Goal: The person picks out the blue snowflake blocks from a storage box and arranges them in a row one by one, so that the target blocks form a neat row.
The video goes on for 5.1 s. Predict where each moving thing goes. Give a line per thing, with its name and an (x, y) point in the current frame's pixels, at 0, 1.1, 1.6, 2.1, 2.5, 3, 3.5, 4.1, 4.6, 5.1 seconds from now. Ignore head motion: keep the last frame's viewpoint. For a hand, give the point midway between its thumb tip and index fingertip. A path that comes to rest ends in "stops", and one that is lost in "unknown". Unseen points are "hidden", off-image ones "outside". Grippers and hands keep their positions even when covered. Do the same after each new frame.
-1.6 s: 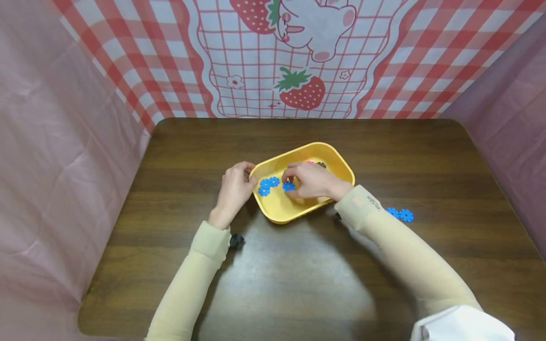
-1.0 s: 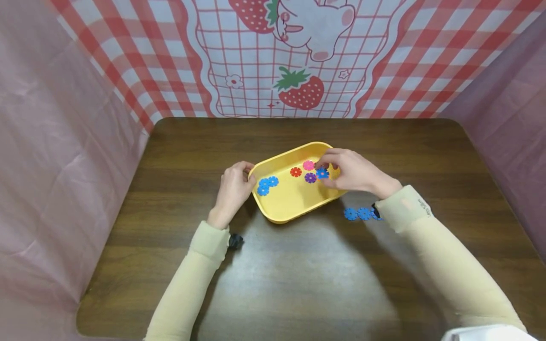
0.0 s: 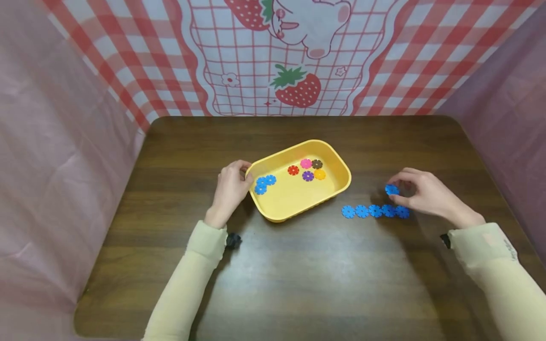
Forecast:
blue snowflake block: (392, 190) (416, 211) stops
right hand: (392, 193) (417, 213) (416, 210) (398, 192) (360, 171) (306, 168) (271, 183) (265, 181) (265, 184) (271, 180)

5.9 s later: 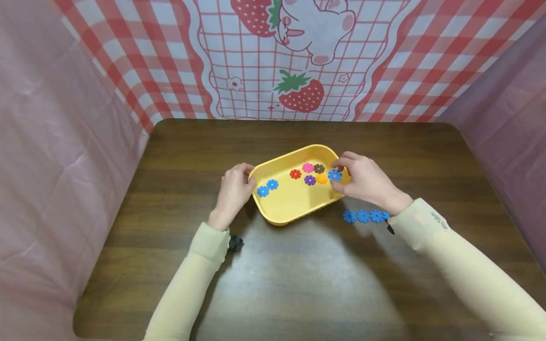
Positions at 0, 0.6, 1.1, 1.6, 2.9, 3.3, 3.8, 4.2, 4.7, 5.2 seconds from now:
blue snowflake block: (335, 175) (404, 187) (427, 205) (432, 216) stops
right hand: (337, 176) (404, 189) (427, 206) (432, 217) (398, 183) (348, 170) (296, 177) (280, 184) stops

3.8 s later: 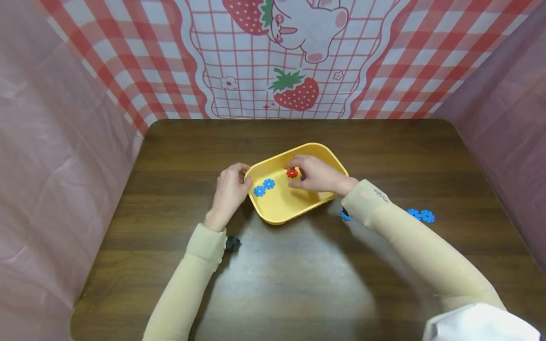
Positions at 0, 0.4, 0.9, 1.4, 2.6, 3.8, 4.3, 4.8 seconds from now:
blue snowflake block: (269, 184) (269, 184) (268, 184) (271, 185) (348, 160) (443, 208) (442, 214) (441, 216)
right hand: (292, 176) (276, 183) (272, 185) (275, 185) (352, 163) (444, 209) (443, 215) (443, 214)

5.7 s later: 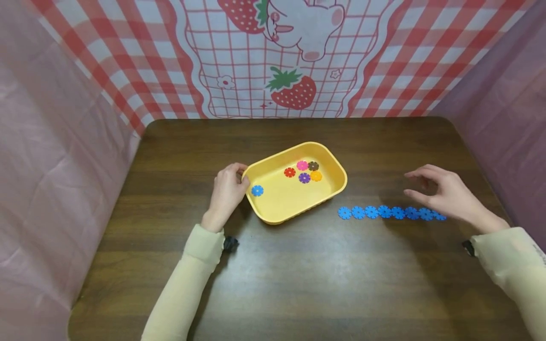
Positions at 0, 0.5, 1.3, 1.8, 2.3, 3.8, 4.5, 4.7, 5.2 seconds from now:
blue snowflake block: (257, 190) (257, 190) (257, 190) (257, 190) (258, 191) (351, 158) (437, 184) (446, 195) (456, 211)
right hand: (409, 186) (347, 171) (278, 185) (265, 191) (260, 192) (352, 161) (437, 183) (447, 195) (457, 210)

